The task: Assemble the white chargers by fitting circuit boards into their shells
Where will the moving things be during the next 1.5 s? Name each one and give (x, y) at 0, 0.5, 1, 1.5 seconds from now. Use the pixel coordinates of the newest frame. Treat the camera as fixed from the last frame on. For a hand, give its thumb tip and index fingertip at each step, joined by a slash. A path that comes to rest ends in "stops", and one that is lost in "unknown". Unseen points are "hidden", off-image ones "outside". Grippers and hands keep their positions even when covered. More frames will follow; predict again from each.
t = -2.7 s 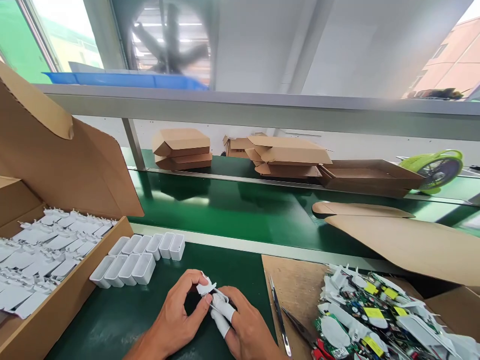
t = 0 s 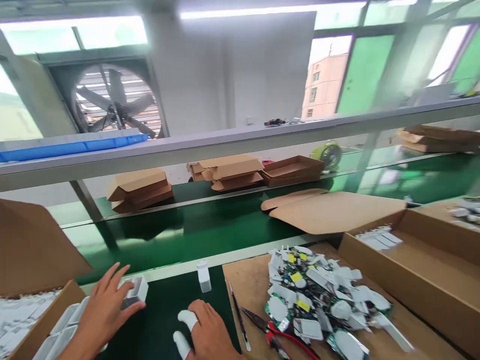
empty white charger shell: (138, 291) (149, 305) (162, 323) (156, 313)
green circuit board with white plug cap: hidden hidden (245, 346) (176, 330)
right hand: (188, 335)/(183, 325) (300, 287)/(293, 279) (238, 284)/(239, 292) (194, 350)/(171, 327)

